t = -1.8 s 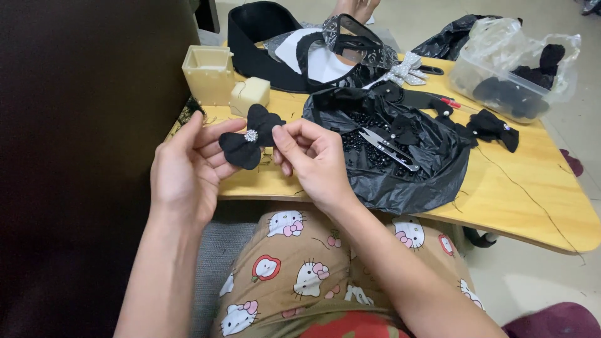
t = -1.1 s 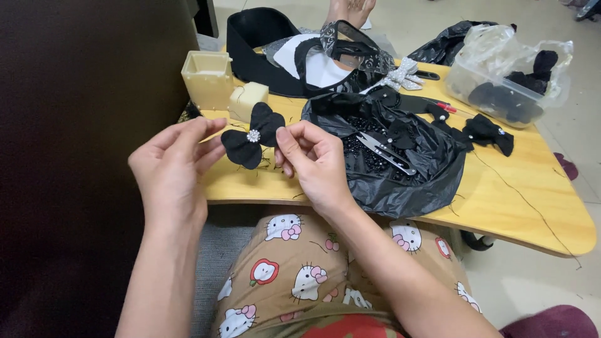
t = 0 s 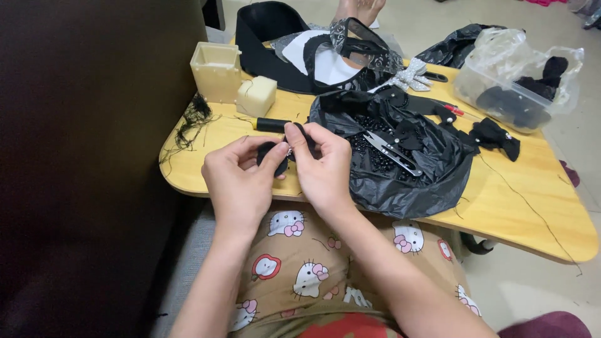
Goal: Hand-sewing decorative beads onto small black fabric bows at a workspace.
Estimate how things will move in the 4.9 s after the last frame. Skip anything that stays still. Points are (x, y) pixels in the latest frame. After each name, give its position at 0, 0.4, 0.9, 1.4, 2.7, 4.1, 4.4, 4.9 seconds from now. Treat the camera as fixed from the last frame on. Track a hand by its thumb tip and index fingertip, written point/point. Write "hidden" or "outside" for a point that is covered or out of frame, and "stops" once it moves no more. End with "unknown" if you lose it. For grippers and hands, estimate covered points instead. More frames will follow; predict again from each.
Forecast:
black bow with large rhinestone cluster: (286, 150) (288, 148) (276, 130) (290, 136) (288, 142) (288, 141) (288, 140) (293, 142)
left hand: (284, 144)/(278, 138) (284, 140)/(278, 134) (265, 111)/(264, 111) (275, 118)/(267, 118) (285, 126)/(275, 125) (276, 121)/(277, 121) (283, 126)/(280, 128) (284, 130)/(281, 134)
right hand: (290, 125)/(283, 142) (294, 123)/(284, 131) (290, 130)/(284, 131) (295, 124)/(292, 123) (282, 138)/(279, 139) (289, 136)/(284, 141) (291, 135)/(285, 139) (289, 139)/(284, 142)

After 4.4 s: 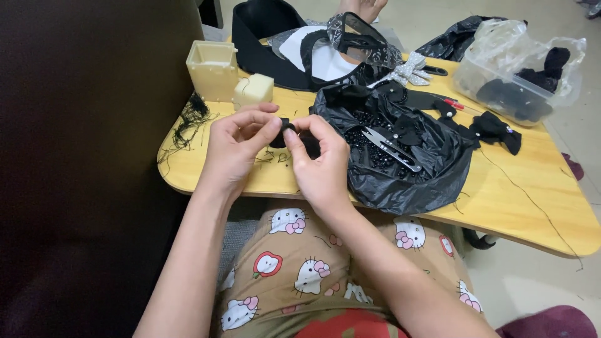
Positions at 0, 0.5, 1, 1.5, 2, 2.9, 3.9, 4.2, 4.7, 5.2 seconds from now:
black bow with large rhinestone cluster: (286, 135) (292, 137) (292, 133) (291, 134) (269, 126) (286, 125) (270, 113) (278, 118) stops
left hand: (281, 121)/(278, 123) (282, 125)/(279, 129) (282, 126)/(283, 138) (290, 128)/(283, 119) (249, 101)/(248, 103) (264, 110)/(264, 116) (265, 111)/(266, 121) (274, 118)/(273, 126) (274, 118)/(272, 125) (269, 117)/(268, 123)
right hand: (290, 130)/(283, 134) (287, 134)/(282, 137) (297, 130)/(291, 133) (288, 129)/(283, 132) (280, 130)/(278, 133) (304, 117)/(293, 120) (300, 119)/(296, 123) (277, 124)/(292, 113) (291, 122)/(287, 122) (293, 123)/(291, 151)

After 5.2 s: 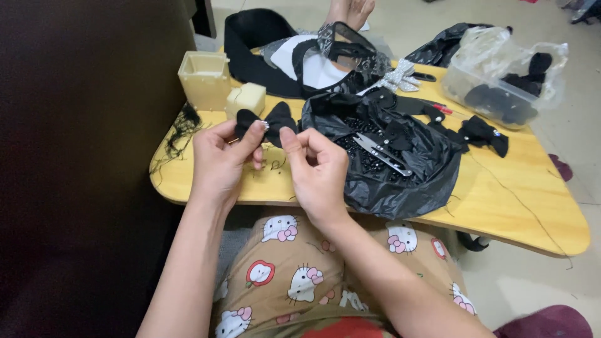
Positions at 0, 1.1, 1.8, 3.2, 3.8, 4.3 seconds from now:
black bow with large rhinestone cluster: (266, 125) (497, 128) stops
black bow with small bead: (396, 135) (396, 135) (433, 117) (380, 134) (385, 138) (400, 132)
left hand: (260, 124)/(260, 130) (328, 122)/(347, 123) (333, 132)/(345, 114) (352, 137)/(347, 129) (355, 139)/(350, 130) (345, 147)/(347, 142)
right hand: (284, 130)/(283, 158) (454, 94)/(473, 92) (411, 123)/(413, 119) (365, 134)/(372, 126) (382, 133)/(376, 132) (394, 126)/(391, 126)

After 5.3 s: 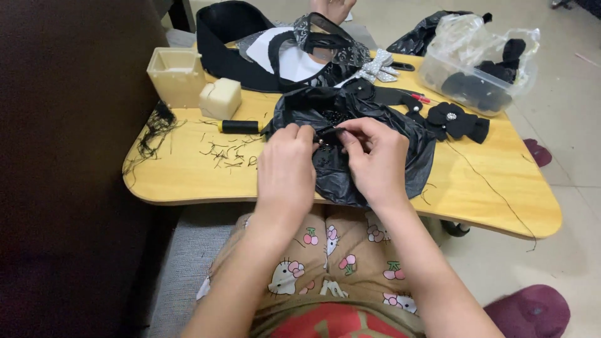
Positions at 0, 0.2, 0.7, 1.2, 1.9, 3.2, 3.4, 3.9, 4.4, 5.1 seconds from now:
black bow with small bead: (323, 140) (323, 139) (322, 131) (319, 108) (303, 116) (311, 130) (313, 128) (313, 126) (320, 123) hidden
metal thread snips: (342, 142) (342, 142) (342, 142) (342, 142) (371, 102) (340, 129) (340, 129) (338, 127) (338, 128) (335, 134)
left hand: (314, 144)/(307, 140) (313, 152)/(305, 151) (295, 136)/(298, 128) (288, 109)/(289, 96) (299, 89)/(295, 93) (313, 126)/(315, 123) (317, 126)/(316, 124) (317, 128)/(320, 123) (316, 125)/(318, 123) (311, 130)/(310, 133)
right hand: (347, 135)/(338, 128) (346, 134)/(342, 128) (350, 126)/(349, 126) (343, 118)/(345, 125) (372, 102)/(365, 113) (330, 137)/(338, 127) (329, 135)/(336, 128) (327, 133)/(338, 130) (328, 131)/(340, 132) (328, 138)/(335, 137)

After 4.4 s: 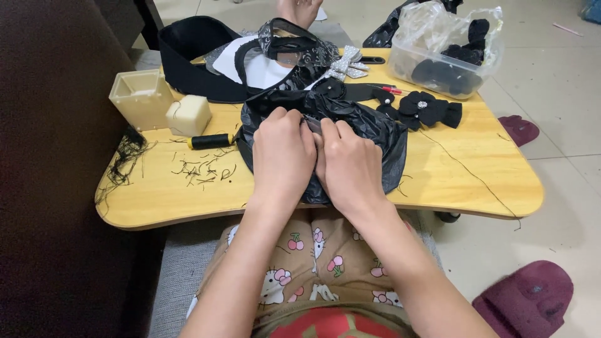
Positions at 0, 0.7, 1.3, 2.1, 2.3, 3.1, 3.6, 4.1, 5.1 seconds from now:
black bow with small bead: (303, 123) hidden hidden (295, 129) (299, 131) (328, 110) (331, 110) (328, 116) (262, 130)
metal thread snips: (316, 127) (313, 133) (313, 131) hidden hidden (335, 160) stops
left hand: (300, 126)/(302, 123) (296, 131)/(296, 134) (302, 132)/(300, 135) (294, 133)/(294, 128) (294, 132)/(292, 129) (320, 120)/(322, 111) (326, 121)/(329, 113) (324, 123)/(326, 118) (271, 130)/(263, 121)
right hand: (312, 131)/(325, 129) (313, 137)/(320, 135) (312, 140)/(323, 137) (304, 128)/(299, 131) (305, 125)/(303, 131) (405, 100)/(408, 96) (420, 98)/(414, 98) (423, 93)/(425, 94) (273, 117)/(270, 124)

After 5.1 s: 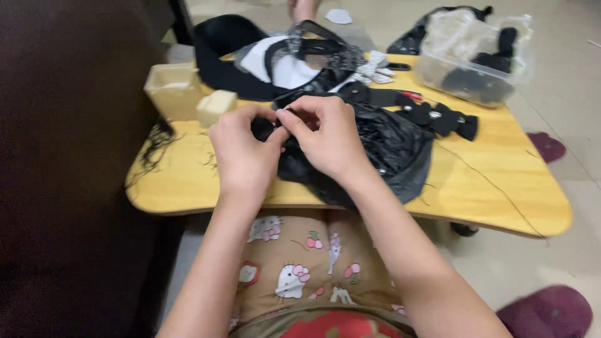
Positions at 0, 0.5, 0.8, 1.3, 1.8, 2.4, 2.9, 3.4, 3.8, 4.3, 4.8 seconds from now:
black bow with small bead: (274, 126) (226, 144) (206, 147) (162, 145) (207, 157) (212, 155) (215, 155) (215, 157) (215, 157) (215, 159) (210, 160)
left hand: (282, 126)/(275, 117) (212, 139)/(213, 139) (178, 137)/(195, 142) (134, 146)/(138, 147) (176, 149)/(180, 152) (164, 146)/(179, 156) (160, 161)/(167, 164) (172, 159)/(178, 162) (184, 156)/(186, 159) (190, 155)/(188, 149) (181, 152)/(184, 159)
right hand: (286, 113)/(282, 120) (236, 129)/(237, 136) (222, 135)/(234, 150) (226, 130)/(233, 152) (205, 149)/(211, 162) (218, 139)/(220, 164) (222, 137)/(225, 163) (221, 140)/(222, 162) (222, 139)/(223, 162) (218, 144)/(222, 166) (215, 144)/(223, 168)

